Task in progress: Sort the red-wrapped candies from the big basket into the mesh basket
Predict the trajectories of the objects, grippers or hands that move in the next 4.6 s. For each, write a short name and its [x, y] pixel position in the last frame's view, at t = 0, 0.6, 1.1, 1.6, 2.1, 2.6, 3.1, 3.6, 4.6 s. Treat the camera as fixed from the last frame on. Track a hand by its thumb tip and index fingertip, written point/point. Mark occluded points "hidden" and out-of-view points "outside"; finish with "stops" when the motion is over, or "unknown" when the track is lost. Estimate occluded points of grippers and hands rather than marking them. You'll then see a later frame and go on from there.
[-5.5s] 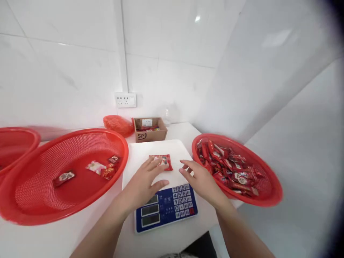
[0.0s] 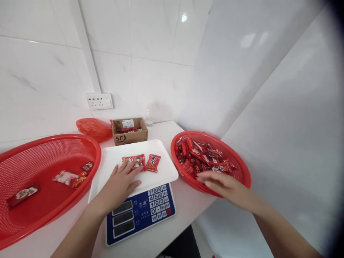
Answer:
red candy packet with cartoon couple: [134, 161] [125, 167] [124, 167] [120, 163] [115, 164] stops
red candy packet with black character: [153, 163] [153, 163] [153, 163] [152, 161] [152, 159] [148, 158] [145, 163] stops
square red packet with gold emblem: hidden hidden [190, 163] [146, 174] [140, 174] [140, 180] [137, 175] [138, 180] [132, 181]
left hand: [137, 179]/[142, 166] [132, 186]/[136, 171] [127, 179]/[134, 170] [127, 171]/[132, 161] [138, 189]/[144, 175] [130, 191]/[136, 175] [131, 186]/[132, 170] [133, 188]/[134, 174] [132, 177]/[135, 168]
right hand: [201, 183]/[193, 181] [185, 168]/[183, 166] [187, 166]/[183, 157] [149, 174]/[147, 157] [147, 169]/[145, 163] [146, 169]/[143, 162] [187, 167]/[181, 165] [187, 177]/[183, 182] [188, 162]/[184, 156]

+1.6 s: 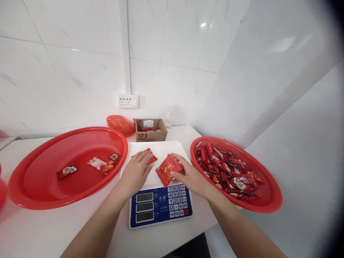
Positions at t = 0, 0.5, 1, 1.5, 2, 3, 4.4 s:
square red packet with gold emblem: [168, 170] [162, 170] [162, 174] [159, 170] [160, 174] [157, 174] hidden
small red candy: hidden hidden hidden hidden hidden [212, 162] [162, 176]
left hand: [152, 164]/[155, 156] [161, 183]/[165, 171] [153, 183]/[158, 170] [154, 178]/[154, 165] [156, 180]/[156, 169] [157, 170]/[159, 163] [166, 175]/[160, 186]
right hand: [172, 170]/[169, 154] [168, 167]/[165, 161] [166, 166]/[164, 160] [208, 171]/[200, 168] [207, 180]/[203, 185] [211, 164]/[206, 159] [166, 175]/[164, 177]

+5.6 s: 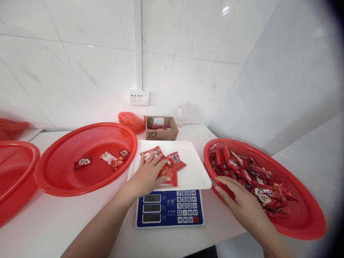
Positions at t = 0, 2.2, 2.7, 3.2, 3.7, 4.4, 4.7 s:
square red packet with gold emblem: [168, 174] [168, 174] [168, 174] [168, 174] [168, 174] [169, 184] [168, 190]
red mesh basket: [87, 159] [87, 159] [4, 233] outside stops
red mesh basket: [16, 173] hidden [63, 141] [88, 145] [91, 150] stops
right hand: [217, 185]/[213, 179] [215, 188]/[209, 181] [214, 189]/[209, 182] [215, 188]/[210, 181] [175, 193]/[168, 180] [180, 179]/[173, 180] [179, 178]/[177, 186]

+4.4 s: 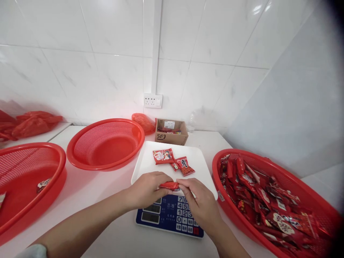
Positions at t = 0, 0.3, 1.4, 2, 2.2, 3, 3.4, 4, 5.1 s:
red candy packet with cartoon couple: [163, 156] [163, 156] [166, 156] [159, 164] [159, 166] [173, 172] [123, 137] [128, 149] [128, 149]
red candy packet with black character: [185, 166] [185, 166] [185, 165] [180, 165] [179, 167] [185, 169] [188, 171] [185, 171] [175, 183]
square red packet with gold emblem: [169, 186] [167, 192] [120, 157] stops
small red candy: [175, 166] [175, 166] [175, 166] [174, 170] [175, 170] [176, 171] [177, 172] [176, 172] [162, 188]
left hand: [170, 190]/[173, 189] [170, 194]/[167, 193] [168, 158]/[168, 151] [165, 159]/[164, 155] [166, 160]/[165, 157] [176, 172]/[170, 170] [127, 139]/[122, 130] [180, 173]/[180, 166] [178, 175]/[170, 180]
right hand: [182, 184]/[174, 184] [180, 182]/[177, 189] [182, 171]/[181, 164] [176, 173]/[170, 169] [175, 172]/[173, 169] [186, 162]/[183, 175] [186, 172]/[183, 165] [180, 174]/[181, 167] [173, 184]/[176, 196]

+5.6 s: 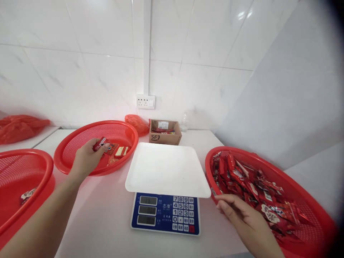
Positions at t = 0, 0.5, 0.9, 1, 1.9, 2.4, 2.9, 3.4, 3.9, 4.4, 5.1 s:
red candy packet with black character: [105, 147] [107, 159] stops
pair of red candy packets: hidden hidden hidden hidden hidden hidden [265, 195] [266, 179] [164, 159] [167, 156] [169, 157]
left hand: [110, 145]/[103, 149] [145, 160]/[148, 153] [193, 217]/[200, 213] [183, 206]/[189, 206] [168, 192]/[173, 191] [170, 192]/[175, 191] [169, 195]/[175, 193] [180, 192]/[185, 187] [163, 157]/[161, 141] [161, 155]/[158, 141] [165, 158]/[165, 157]
right hand: [216, 200]/[213, 201] [228, 199]/[223, 189] [227, 192]/[226, 189] unknown

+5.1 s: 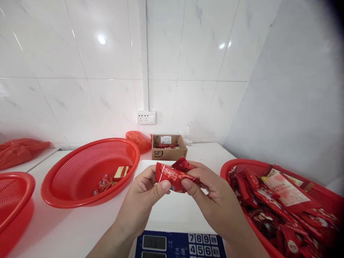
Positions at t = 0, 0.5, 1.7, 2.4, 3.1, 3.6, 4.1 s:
left hand: [172, 177]/[171, 175] [163, 172]/[164, 159] [184, 185]/[182, 185] [184, 185]/[182, 186] [174, 175]/[176, 182] [173, 172]/[176, 182] [177, 178]/[179, 183]
right hand: [181, 177]/[175, 184] [186, 179]/[174, 175] [182, 175]/[180, 179] [180, 173]/[177, 180] [185, 169]/[182, 179] [172, 199]/[163, 172] [174, 196]/[170, 178]

